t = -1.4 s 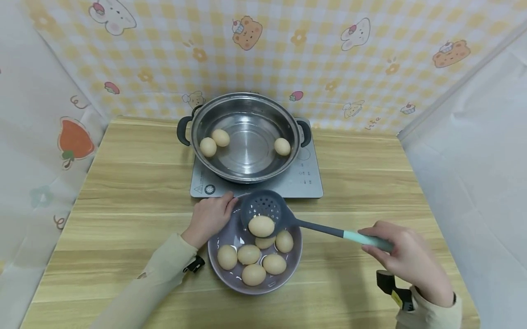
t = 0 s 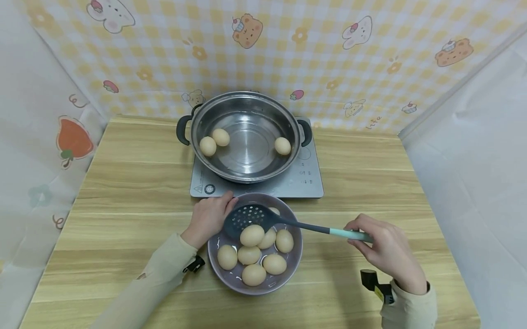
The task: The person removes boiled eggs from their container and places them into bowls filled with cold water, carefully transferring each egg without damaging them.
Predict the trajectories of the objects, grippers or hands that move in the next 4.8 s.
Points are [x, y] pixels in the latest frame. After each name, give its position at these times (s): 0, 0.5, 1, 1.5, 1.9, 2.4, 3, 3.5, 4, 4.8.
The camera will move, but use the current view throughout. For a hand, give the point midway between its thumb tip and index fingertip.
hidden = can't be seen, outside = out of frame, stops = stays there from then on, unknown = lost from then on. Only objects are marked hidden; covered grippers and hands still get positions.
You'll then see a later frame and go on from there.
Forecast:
gray slotted spoon with mint handle: [291, 222] [291, 222] [293, 218] [302, 183] [313, 137] [308, 136] [300, 160] [284, 166] [278, 168] [277, 171]
light brown egg: [252, 236] [254, 238] [265, 250] stops
light brown egg: [282, 145] [282, 145] [282, 145] [282, 145] [282, 145] [282, 145] [271, 166] [256, 171] [245, 168] [231, 159]
right hand: [346, 239] [345, 237] [350, 235] [361, 212] [362, 164] [354, 148] [349, 165] [335, 175] [325, 181] [320, 185]

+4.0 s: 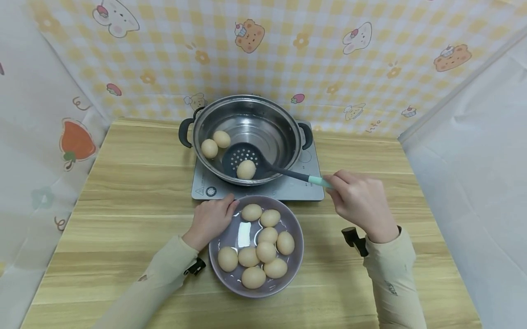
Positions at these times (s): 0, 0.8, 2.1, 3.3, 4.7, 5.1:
gray slotted spoon with mint handle: [279, 170] [278, 173] [298, 197] [294, 219] [298, 201] [290, 173]
light brown egg: [246, 170] [232, 161] [247, 183] [249, 230] [245, 231] [245, 231]
right hand: [326, 183] [321, 187] [360, 222] [350, 236] [361, 220] [347, 197]

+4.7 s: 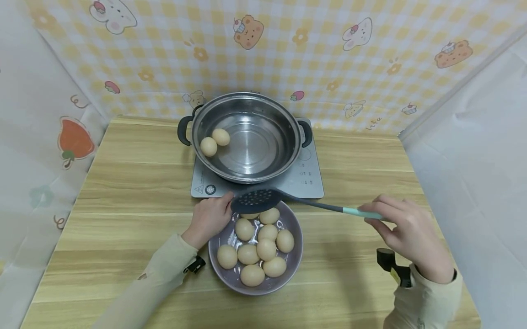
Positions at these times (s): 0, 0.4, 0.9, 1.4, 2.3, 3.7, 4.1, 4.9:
gray slotted spoon with mint handle: [297, 199] [290, 171] [281, 135] [261, 135] [250, 155] [270, 157] [298, 176] [301, 209]
light brown egg: [221, 137] [221, 137] [221, 137] [223, 143] [217, 161] [240, 150] [267, 168] [272, 204]
light brown egg: [208, 146] [208, 146] [208, 146] [212, 154] [234, 171] stops
right hand: [361, 218] [347, 195] [318, 160] [296, 154] [287, 174] [309, 178] [346, 202] [360, 232]

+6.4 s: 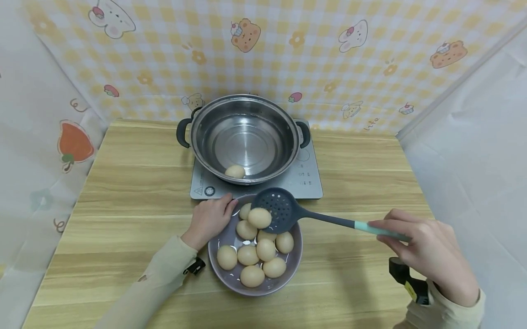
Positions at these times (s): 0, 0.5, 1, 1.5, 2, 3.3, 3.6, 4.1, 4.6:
gray slotted spoon with mint handle: [312, 215] [315, 212] [313, 206] [296, 164] [278, 159] [266, 171] [268, 172] [272, 176] [290, 174]
light brown egg: [259, 218] [284, 244] [280, 230] stops
light brown egg: [235, 171] [235, 171] [235, 171] [235, 171] [235, 171] [235, 172] [235, 170] [245, 163] [268, 163]
right hand: [375, 234] [378, 234] [378, 230] [347, 191] [320, 179] [308, 189] [309, 188] [316, 190] [339, 196]

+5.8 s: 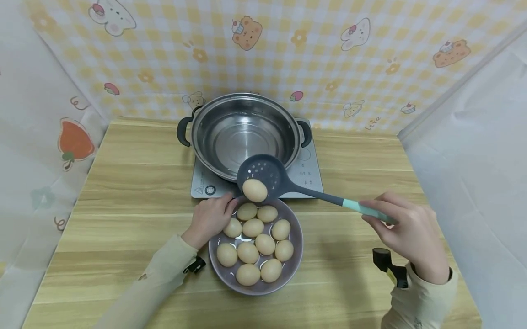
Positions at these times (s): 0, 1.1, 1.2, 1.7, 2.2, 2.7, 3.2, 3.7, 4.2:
gray slotted spoon with mint handle: [301, 190] [294, 217] [294, 217] [293, 218] [297, 214] [297, 208] [338, 165] [341, 160] [334, 161]
light brown egg: [254, 190] [251, 232] [252, 233] [260, 256] [260, 261] stops
right hand: [361, 212] [353, 228] [354, 228] [357, 226] [360, 225] [353, 235] [366, 212] [352, 189] [344, 188]

